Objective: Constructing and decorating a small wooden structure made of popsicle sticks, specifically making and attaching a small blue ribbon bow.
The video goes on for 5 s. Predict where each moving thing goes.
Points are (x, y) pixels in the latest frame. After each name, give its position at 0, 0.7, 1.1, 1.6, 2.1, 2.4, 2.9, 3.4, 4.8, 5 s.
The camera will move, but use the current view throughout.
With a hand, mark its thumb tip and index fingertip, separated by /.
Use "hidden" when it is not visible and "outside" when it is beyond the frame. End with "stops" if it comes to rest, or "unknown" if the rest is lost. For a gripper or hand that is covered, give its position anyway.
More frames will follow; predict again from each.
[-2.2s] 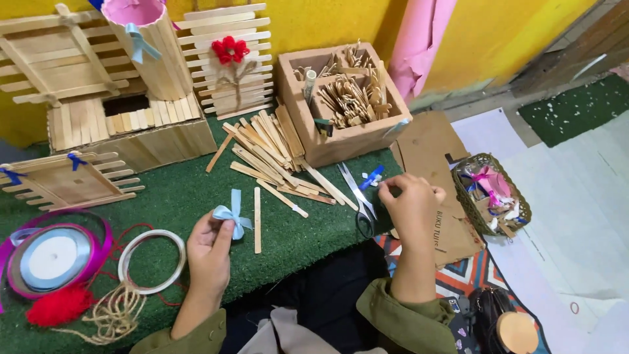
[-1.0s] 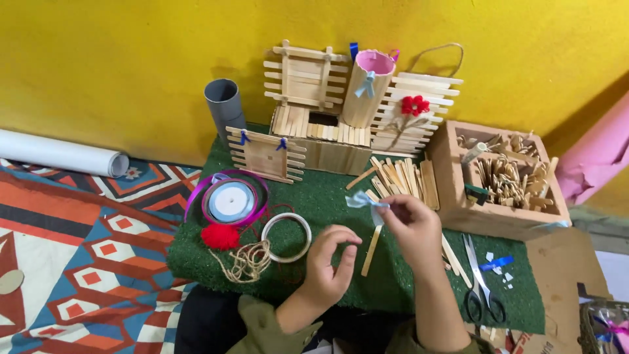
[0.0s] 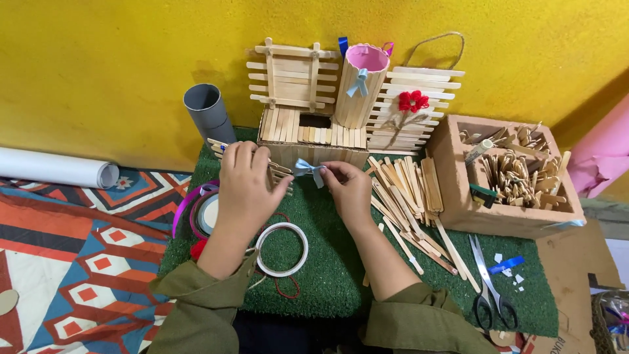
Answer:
left hand: (290, 177)/(268, 153) (291, 185)/(300, 166) (292, 188)/(302, 166) (292, 186)/(302, 167) (289, 182)/(299, 161) (291, 183)/(310, 148) (292, 182)/(297, 147) (291, 181)/(294, 148) (249, 192)/(207, 150) (252, 197)/(214, 155)
right hand: (323, 172)/(323, 166) (318, 168)/(319, 162) (318, 167)/(322, 162) (323, 194)/(317, 178) (326, 192)/(311, 164) (321, 195)/(306, 168) (321, 194)/(308, 164) stops

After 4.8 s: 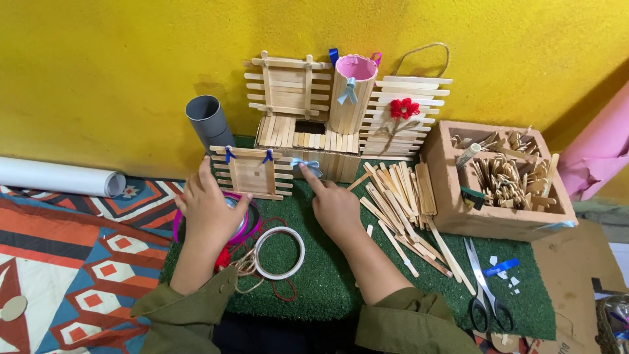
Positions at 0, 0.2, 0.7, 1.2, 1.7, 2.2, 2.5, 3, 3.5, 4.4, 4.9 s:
small bunch of popsicle sticks: hidden hidden hidden hidden hidden (423, 232) (428, 235) (408, 250) (428, 241) (337, 256) (341, 254)
left hand: (247, 196)/(207, 156) (249, 200)/(213, 161) (239, 198)/(196, 156) (365, 284)/(349, 251) (367, 283)/(350, 235) (364, 282)/(350, 235) (362, 280)/(351, 235) (379, 273)/(383, 229) (394, 263)/(389, 220) (341, 262)/(342, 255) (348, 267)/(349, 256)
right hand: (321, 195)/(304, 166) (316, 196)/(301, 166) (320, 198)/(304, 168) (373, 174)/(364, 174) (418, 234)/(422, 225) (423, 249)/(423, 243) (436, 253)/(435, 246) (419, 271)/(421, 262) (452, 265)/(450, 259) (348, 275)/(351, 269) (354, 276)/(354, 272)

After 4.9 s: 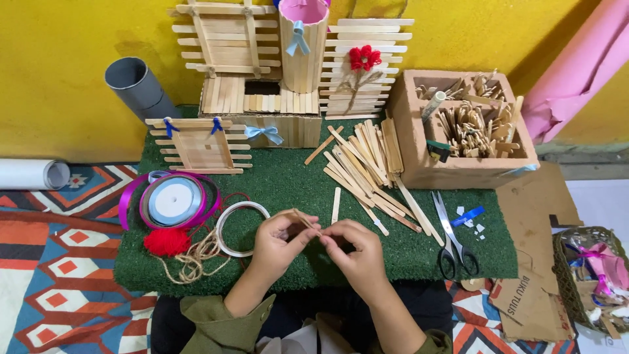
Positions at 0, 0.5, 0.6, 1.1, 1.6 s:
small bunch of popsicle sticks: (308, 221) (311, 220) (311, 219) (322, 224) (288, 199)
left hand: (316, 234)/(316, 222) (316, 231)/(319, 218) (315, 230)/(320, 221) (307, 222)/(314, 217) (279, 213)/(288, 194)
right hand: (323, 242)/(323, 238) (327, 239)/(326, 235) (329, 238)/(326, 232) (337, 228)/(332, 227) (297, 220)/(300, 217)

